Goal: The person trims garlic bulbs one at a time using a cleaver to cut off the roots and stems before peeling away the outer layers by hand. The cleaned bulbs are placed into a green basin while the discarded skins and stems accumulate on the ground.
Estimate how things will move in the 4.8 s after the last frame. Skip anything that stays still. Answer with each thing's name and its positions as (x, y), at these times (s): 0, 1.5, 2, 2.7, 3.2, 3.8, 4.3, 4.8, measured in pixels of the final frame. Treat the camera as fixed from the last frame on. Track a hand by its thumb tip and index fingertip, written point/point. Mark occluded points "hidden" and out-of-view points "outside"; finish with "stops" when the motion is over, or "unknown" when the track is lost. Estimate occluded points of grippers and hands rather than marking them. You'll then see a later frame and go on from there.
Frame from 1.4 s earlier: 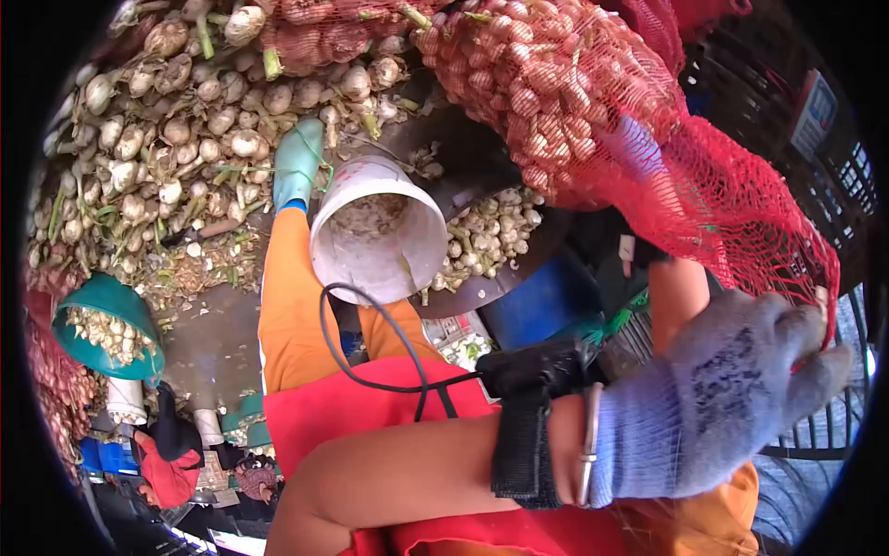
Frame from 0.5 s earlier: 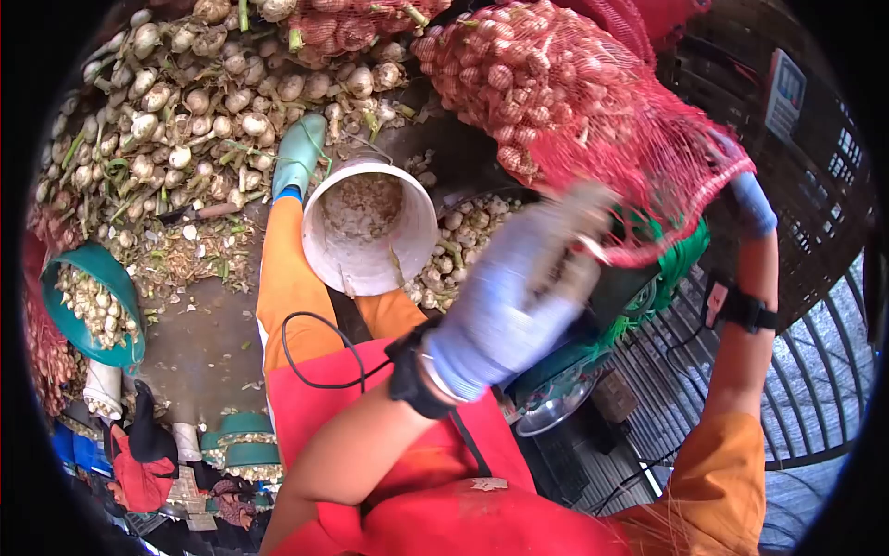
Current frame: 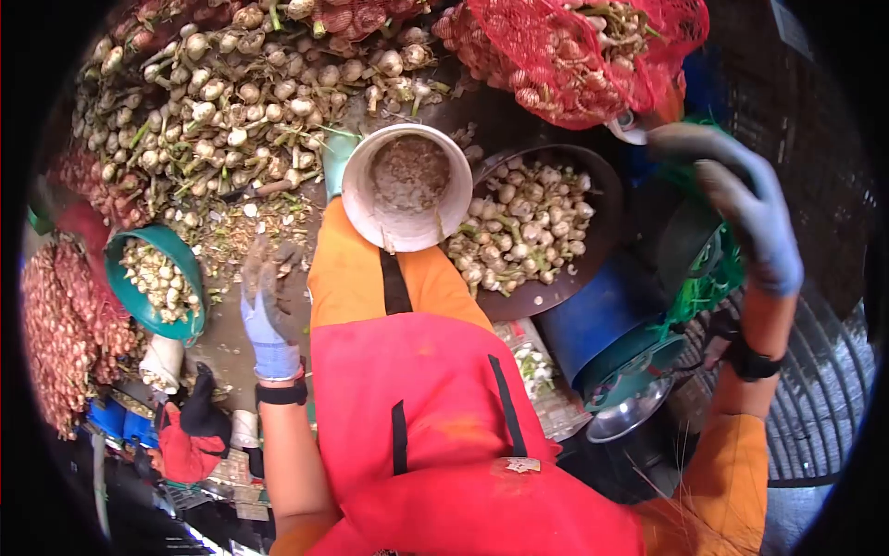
white plastic bucket: (406, 188) (410, 152) stops
cleaver with wooden handle: (257, 190) (257, 190) (257, 190) (257, 190) (249, 185) (220, 236) (234, 273) (251, 189)
small wooden stool: hidden hidden hidden (326, 317) (340, 299) hidden hidden hidden
garlic bulb: hidden (191, 218) (191, 218) (191, 218) (191, 218) (213, 221) (221, 262) (249, 269)
left hand: (269, 265)/(268, 239) (316, 307)/(313, 287) (271, 322)/(270, 305) (335, 330)/(328, 314) (354, 323)/(359, 314) (216, 224)/(202, 219) (240, 260)/(214, 254) (265, 266)/(241, 254)
right hand: (703, 166)/(666, 140) (427, 191)/(421, 202) (383, 250)/(392, 234) (255, 248)/(259, 235) (267, 195)/(260, 180) (228, 237)/(220, 226) (245, 256)/(236, 248) (262, 215)/(264, 209)

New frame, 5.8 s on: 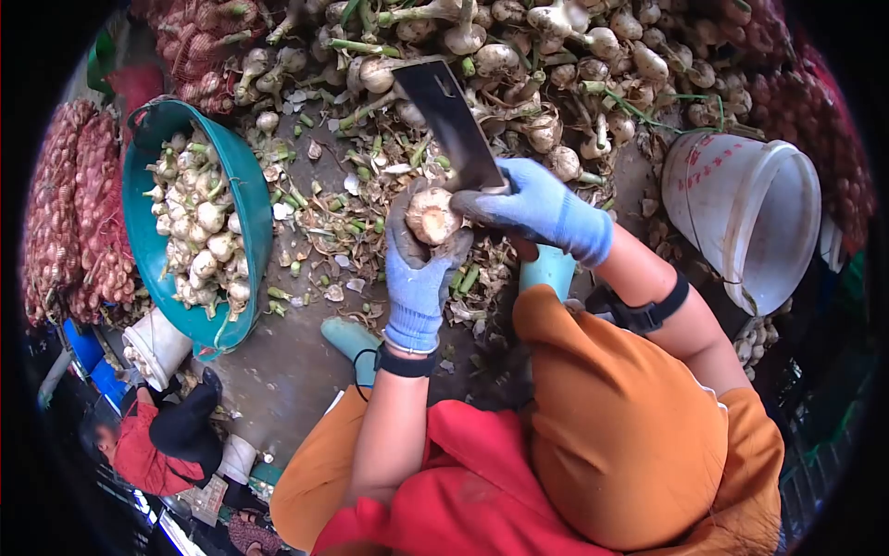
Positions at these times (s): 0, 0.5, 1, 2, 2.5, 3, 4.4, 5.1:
cleaver with wooden handle: (451, 128) (416, 283) (453, 124) (413, 255) (462, 182) (385, 297) hidden (462, 260)
garlic bulb: (433, 215) (424, 234) (440, 236) hidden hidden hidden hidden hidden
garlic bulb: hidden (472, 108) (472, 108) (413, 215) (411, 258) (390, 233) hidden hidden
left hand: (461, 235)/(413, 186) (464, 254)/(421, 213) (470, 252)/(411, 190) (458, 244)/(400, 194) (443, 273)/(399, 231) (428, 259)/(388, 223) (427, 119)/(400, 75) (499, 233)/(462, 189)
right hand: (466, 209)/(469, 198) (478, 244)/(468, 215) (463, 208)/(458, 198) (478, 234)/(472, 204) (480, 196)/(476, 177) (454, 247)/(442, 223) (798, 245)/(790, 212) (533, 238)/(534, 210)

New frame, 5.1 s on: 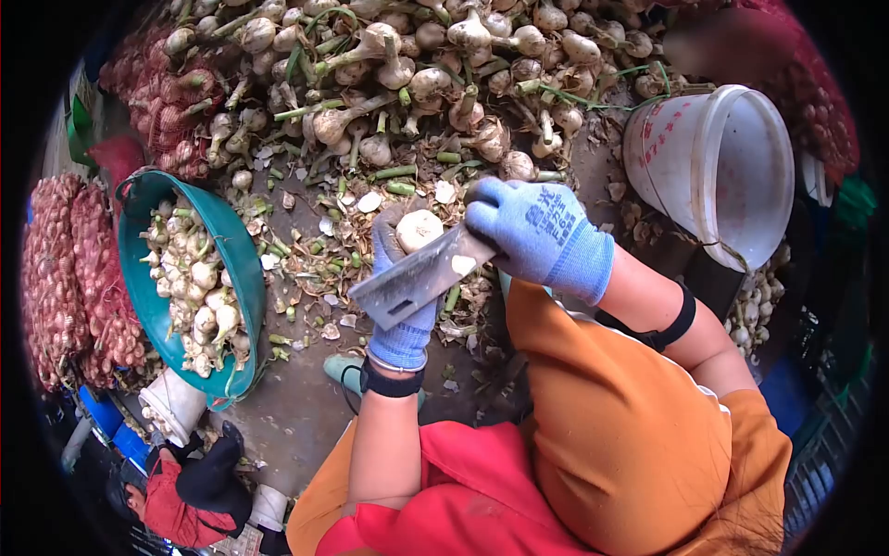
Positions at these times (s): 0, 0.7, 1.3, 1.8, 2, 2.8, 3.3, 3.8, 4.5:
cleaver with wooden handle: (421, 278) (415, 222) (463, 171) (427, 294) (426, 275) (436, 169) (433, 151) (411, 285) (462, 141)
garlic bulb: (420, 231) (408, 264) hidden hidden hidden hidden hidden hidden hidden
garlic bulb: (517, 167) (474, 194) (437, 218) (415, 250) (411, 252) (217, 311) hidden hidden hidden
garlic bulb: (490, 142) (490, 142) (490, 142) (490, 142) (490, 142) (490, 142) (440, 198) (403, 243) (426, 264)
left hand: (453, 246)/(411, 212) (401, 264)/(397, 250) (449, 251)/(414, 215) (465, 273)/(406, 235) (449, 283)/(410, 253) (223, 315)/(240, 274) (367, 247)/(339, 231) (426, 280)/(400, 248) (468, 289)/(410, 229)
right hand: (484, 244)/(478, 218) (476, 235)/(466, 211) (474, 228)/(469, 226) (484, 260)/(473, 232) (479, 250)/(469, 223) (490, 179)/(485, 163) (475, 172)/(470, 148) (470, 245)/(458, 218) (480, 192)/(483, 187)

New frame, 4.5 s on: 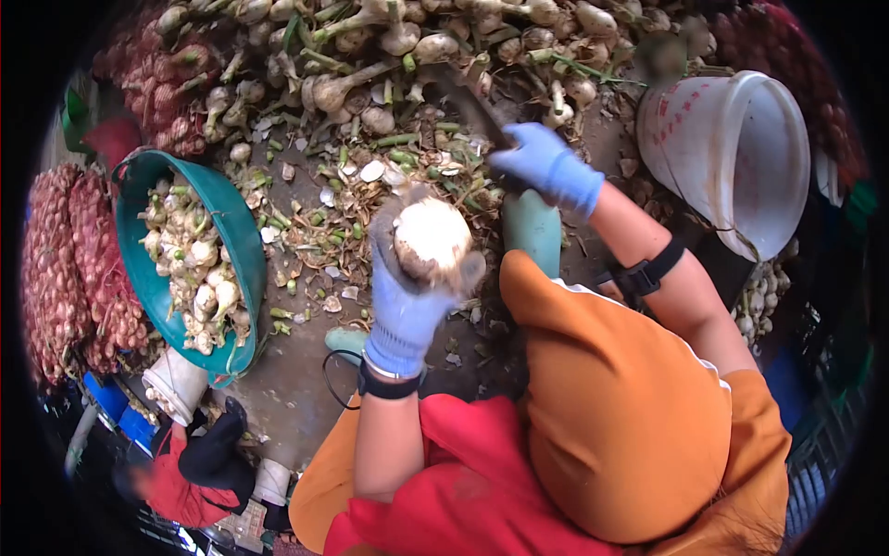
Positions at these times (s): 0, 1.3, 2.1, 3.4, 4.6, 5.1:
cleaver with wooden handle: (469, 108) (407, 262) (452, 188) (423, 226) (544, 141) (461, 123)
garlic bulb: hidden hidden hidden (418, 189) (251, 264) hidden
garlic bulb: hidden hidden hidden (543, 148) (531, 163) (480, 202)
left hand: (475, 264)/(413, 199) (453, 233)/(391, 202) (459, 232)/(408, 199) (455, 214)/(444, 184) (241, 271)/(249, 233) (487, 226)/(450, 168)
right hand: (488, 162)/(491, 157) (473, 223)/(464, 199) (477, 198)/(478, 180) (473, 228)/(471, 207) (543, 168)/(545, 157) (484, 193)/(489, 183)

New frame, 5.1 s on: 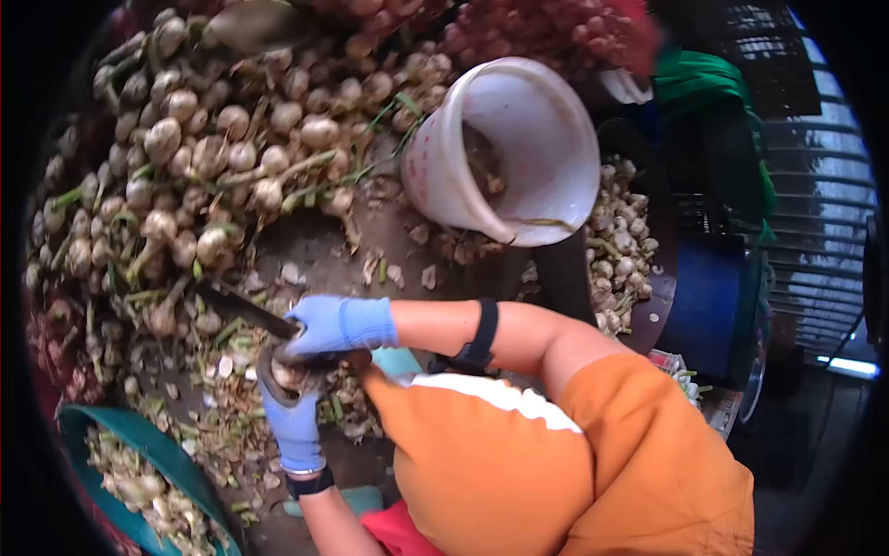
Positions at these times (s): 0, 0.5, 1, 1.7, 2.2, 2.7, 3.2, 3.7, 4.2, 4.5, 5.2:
cleaver with wooden handle: (247, 310) (291, 427) (247, 330) (253, 336) (287, 318) (275, 305) (286, 269) (279, 382) (281, 424) (269, 261) (305, 287)
garlic bulb: (289, 368) (262, 392) (271, 384) hidden hidden hidden hidden hidden hidden hidden hidden
garlic bulb: (338, 200) (338, 200) (338, 200) (274, 362) (304, 396) (243, 406) hidden hidden hidden hidden hidden
garlic bulb: hidden (258, 207) (258, 207) (258, 207) (258, 207) (258, 207) (258, 207) (253, 345) (258, 391) (270, 415) (145, 523)
left hand: (317, 373)/(266, 343) (309, 383)/(256, 366) (286, 381)/(261, 363) (287, 373)/(254, 357) (325, 409)/(278, 387) (233, 418)/(206, 398) (223, 414)/(234, 385) (290, 361)/(282, 342) (304, 412)/(274, 388) (325, 414)/(257, 383) (192, 439)/(197, 401)
right hand: (290, 357)/(296, 341) (323, 377)/(300, 360) (289, 360)/(293, 351) (307, 368)/(301, 351) (308, 317)/(303, 304) (306, 311)/(302, 296) (331, 254)/(321, 237) (322, 385)/(311, 366) (307, 372)/(286, 354) (299, 312)/(303, 306) (336, 311)/(336, 293)

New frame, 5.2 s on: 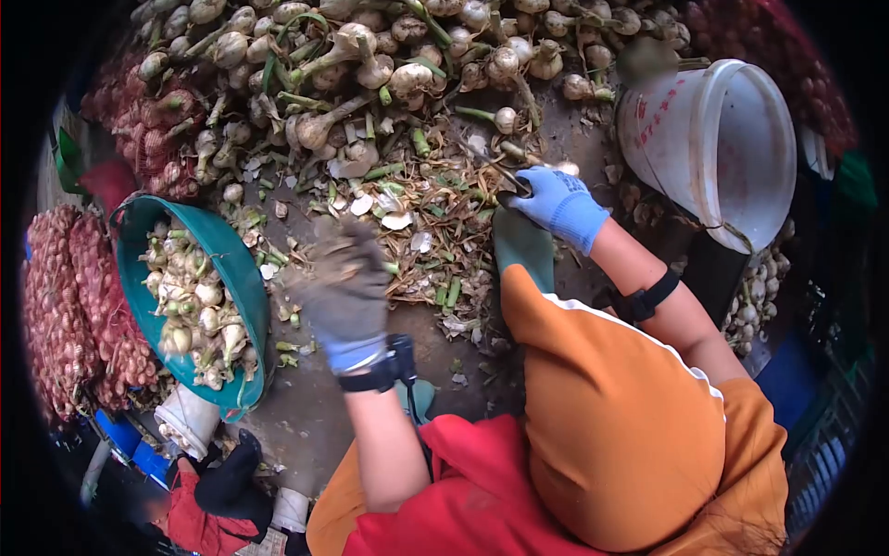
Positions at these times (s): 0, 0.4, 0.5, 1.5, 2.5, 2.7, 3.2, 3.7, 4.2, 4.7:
cleaver with wooden handle: (493, 164) (506, 193) (508, 164) (417, 283) (416, 144) (474, 167) (435, 140) (421, 267) (403, 210) (452, 191)
garlic bulb: (567, 170) (566, 172) (559, 160) (412, 236) (427, 243) (355, 270) hidden hidden hidden hidden
garlic bulb: (506, 120) (506, 120) (506, 120) (506, 120) (506, 120) (506, 120) (423, 230) (410, 241) (402, 247) hidden
garlic bulb: hidden hidden hidden (496, 63) (496, 63) (496, 63) (496, 63) (496, 63) (496, 63) (426, 121)
left hand: (293, 262)/(323, 224) (400, 240)/(426, 222) (419, 238)/(442, 222) (464, 257)/(392, 211) (437, 266)/(405, 222) (329, 272)/(327, 245) (453, 248)/(417, 202) (434, 258)/(404, 236) (400, 256)/(387, 233) (391, 224)/(403, 207)
right hand: (515, 201)/(521, 185) (523, 201)/(530, 186) (522, 213)/(528, 196) (478, 247)/(465, 222) (442, 216)/(441, 206) (480, 185)/(483, 172) (456, 215)/(461, 203) (475, 227)/(465, 205) (469, 204)/(462, 186) (456, 210)/(454, 191)

